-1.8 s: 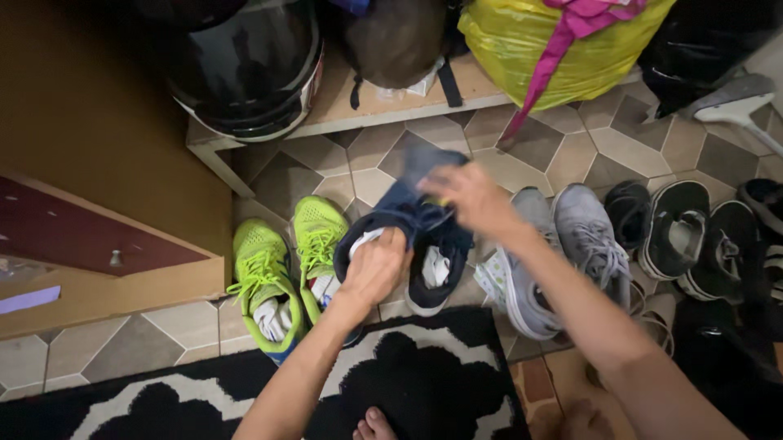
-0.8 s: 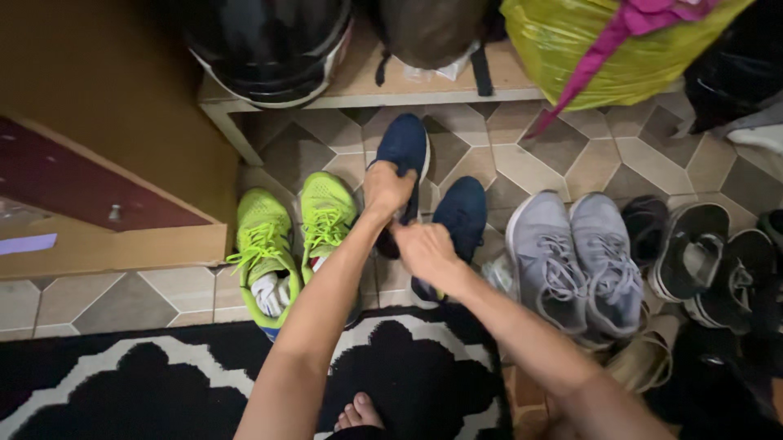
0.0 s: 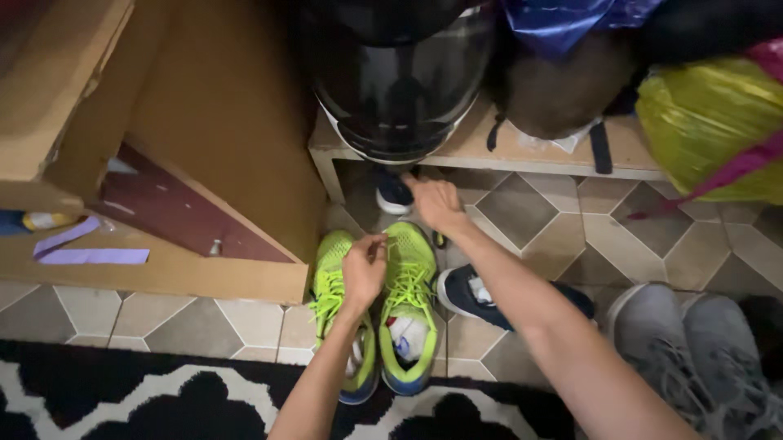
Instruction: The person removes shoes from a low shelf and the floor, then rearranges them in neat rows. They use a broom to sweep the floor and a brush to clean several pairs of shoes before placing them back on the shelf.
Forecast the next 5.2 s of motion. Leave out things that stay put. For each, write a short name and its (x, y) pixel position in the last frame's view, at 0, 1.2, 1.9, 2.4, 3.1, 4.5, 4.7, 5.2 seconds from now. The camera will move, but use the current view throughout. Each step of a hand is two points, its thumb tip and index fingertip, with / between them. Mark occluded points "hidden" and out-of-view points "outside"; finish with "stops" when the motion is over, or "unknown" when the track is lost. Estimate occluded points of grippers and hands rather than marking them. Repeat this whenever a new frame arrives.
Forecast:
gray cleaning cloth with black trim: (431, 226) (645, 245) (629, 234) (532, 343) (614, 221) (439, 217) (436, 214) (428, 215)
navy sneaker with white sole: (394, 189) (402, 201) (402, 201) (402, 201) (402, 201) (373, 182) (371, 181) (365, 185)
navy sneaker with white sole: (502, 299) (540, 308) (545, 254) (540, 250) (567, 286) (411, 187) (406, 185) (400, 188)
left hand: (380, 245)/(382, 235) (473, 301)/(492, 289) (512, 288)/(491, 264) (511, 276)/(492, 268) (517, 322)/(512, 308) (366, 197)/(364, 162) (367, 185)/(358, 158) (362, 200)/(352, 168)
right hand: (419, 190)/(402, 174) (645, 237)/(665, 222) (648, 253)/(644, 212) (569, 370)/(530, 362) (620, 247)/(615, 235) (427, 198)/(427, 178) (423, 193)/(423, 172) (417, 197)/(416, 168)

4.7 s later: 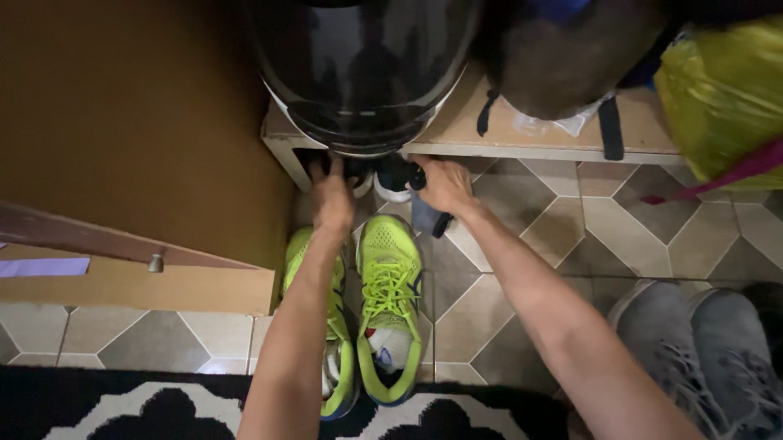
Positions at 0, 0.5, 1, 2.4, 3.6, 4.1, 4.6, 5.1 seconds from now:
gray cleaning cloth with black trim: (427, 208) (419, 209) (443, 238) (699, 256) (501, 381) (606, 267) (569, 309) (554, 353)
navy sneaker with white sole: (354, 176) (347, 181) (364, 217) stops
navy sneaker with white sole: (393, 177) (387, 181) (417, 209) stops
neon green and blue running shoe: (312, 312) (312, 312) (322, 314) (539, 327) (549, 315) (546, 341) (534, 284) (554, 288)
left hand: (350, 180)/(338, 149) (345, 196)/(332, 161) (336, 320)/(322, 312) outside/(484, 430) (512, 410)/(523, 396) (532, 415)/(548, 408) (513, 303)/(513, 290) (550, 297)/(547, 297)
right hand: (412, 186)/(411, 161) (406, 191)/(404, 157) (441, 226)/(461, 206) (686, 291)/(708, 246) (549, 428)/(507, 424) (615, 306)/(602, 268) (569, 365)/(568, 316) (574, 400)/(556, 369)

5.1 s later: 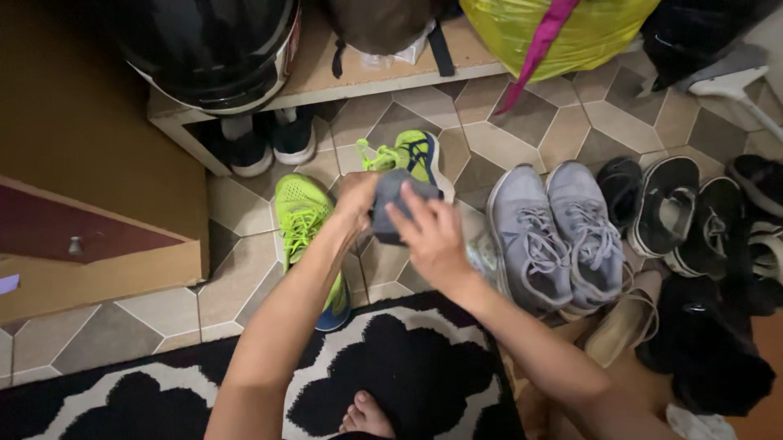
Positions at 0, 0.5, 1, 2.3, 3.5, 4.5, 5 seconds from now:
gray cleaning cloth with black trim: (398, 204) (457, 119) (444, 240) (381, 192) (354, 191) (344, 157) (358, 152)
neon green and blue running shoe: (406, 169) (389, 166) (406, 160) (358, 131) (347, 122) stops
neon green and blue running shoe: (306, 238) (306, 238) (306, 238) (306, 238) (291, 238) (314, 242) (328, 239)
left hand: (393, 167)/(398, 173) (394, 163)/(396, 169) (413, 168)/(403, 181) (365, 187)/(360, 171) (298, 179)/(317, 184) (326, 249)/(324, 235) (329, 226)/(337, 223)
right hand: (421, 241)/(397, 213) (448, 191)/(430, 143) (459, 252)/(450, 228) (373, 173)/(375, 142) (354, 176)/(351, 175) (366, 178)/(340, 154) (386, 198)/(364, 169)

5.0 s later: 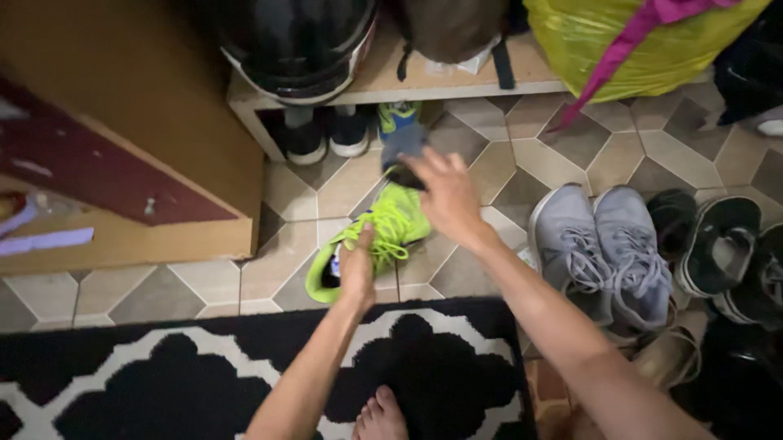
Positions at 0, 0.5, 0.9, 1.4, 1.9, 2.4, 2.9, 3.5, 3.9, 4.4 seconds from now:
gray cleaning cloth with black trim: (404, 154) (469, 92) (455, 240) (455, 271) (502, 211) (424, 202) (388, 208) (412, 193) (423, 176) (408, 200)
neon green and blue running shoe: (373, 238) (411, 201) (406, 197) (405, 184) (421, 172) (403, 215) (422, 193) (393, 178) (412, 175) (451, 166)
left hand: (368, 226)/(375, 223) (376, 201)/(399, 196) (372, 202)/(394, 190) (377, 192)/(392, 173) (406, 181)/(415, 180) (442, 242)/(444, 230) (443, 246)/(441, 230) (439, 229)/(437, 226) (463, 213)/(465, 206) (464, 218)/(467, 214)
right hand: (428, 201)/(408, 171) (479, 154)/(464, 111) (486, 263)/(458, 235) (482, 291)/(456, 263) (514, 249)/(511, 220) (459, 233)/(431, 211) (433, 235)/(396, 219) (455, 223)/(419, 197) (457, 212)/(425, 195) (406, 247)/(410, 242)

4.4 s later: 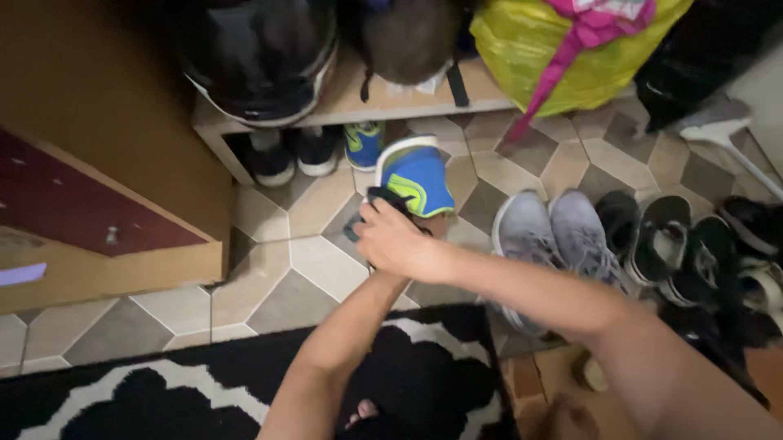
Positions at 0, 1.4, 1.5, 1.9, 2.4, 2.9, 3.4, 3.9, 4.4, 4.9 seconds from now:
gray cleaning cloth with black trim: (373, 210) (356, 196) (393, 191) (355, 202) (420, 191) (368, 214) (376, 315) (429, 280) (431, 168) (420, 158)
neon green and blue running shoe: (414, 178) (326, 205) (340, 222) (368, 219) (368, 211) (375, 182) (363, 197) (422, 195) (423, 141) (412, 143)
left hand: (428, 227)/(431, 224) (401, 238)/(399, 233) (392, 239)/(389, 238) (345, 224)/(358, 212) (336, 217)/(352, 204) (339, 214)/(359, 203) (331, 213)/(344, 195) (407, 185)/(419, 176) (397, 197)/(406, 191) (384, 197)/(390, 193)
right hand: (373, 256)/(377, 251) (395, 221)/(364, 196) (420, 222)/(389, 192) (386, 217)/(354, 204) (423, 226)/(418, 192) (388, 243)/(364, 219) (390, 327)/(382, 306) (409, 288)/(423, 274) (426, 167)/(430, 140) (418, 158)/(422, 133)

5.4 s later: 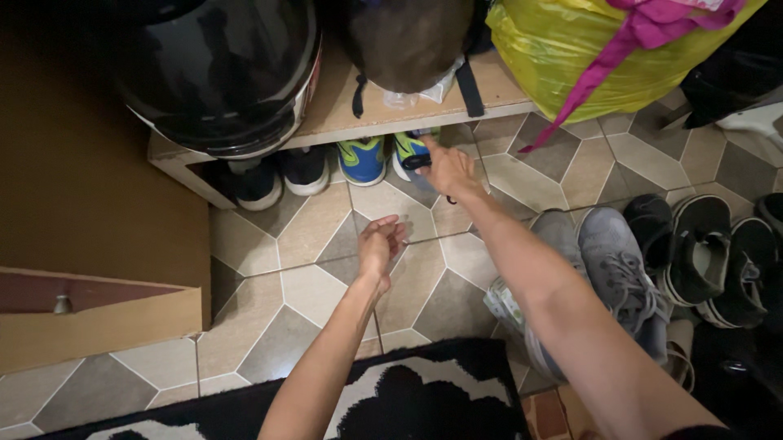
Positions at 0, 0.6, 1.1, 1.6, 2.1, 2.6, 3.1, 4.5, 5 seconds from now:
gray cleaning cloth with black trim: (422, 172) (444, 186) (760, 284) (782, 366) (632, 384) (604, 376) (588, 382) outside outside
light gray lace-up sneaker: (557, 242) (557, 242) (557, 242) (557, 242) (541, 273) (526, 255) (540, 248) outside outside
light gray lace-up sneaker: (624, 275) (624, 275) (624, 275) (624, 275) (616, 282) (612, 273) (614, 275) outside outside
left hand: (391, 225)/(396, 218) (430, 214)/(435, 211) (652, 267)/(664, 259) (658, 311)/(658, 301) (581, 380)/(589, 330) (560, 353)/(589, 330) (581, 345)/(593, 337) outside outside
right hand: (419, 173)/(423, 139) (438, 188)/(447, 160) (769, 302)/outside (775, 376)/outside (661, 397)/(655, 341) (606, 383)/(610, 321) (578, 374)/(584, 338) outside outside

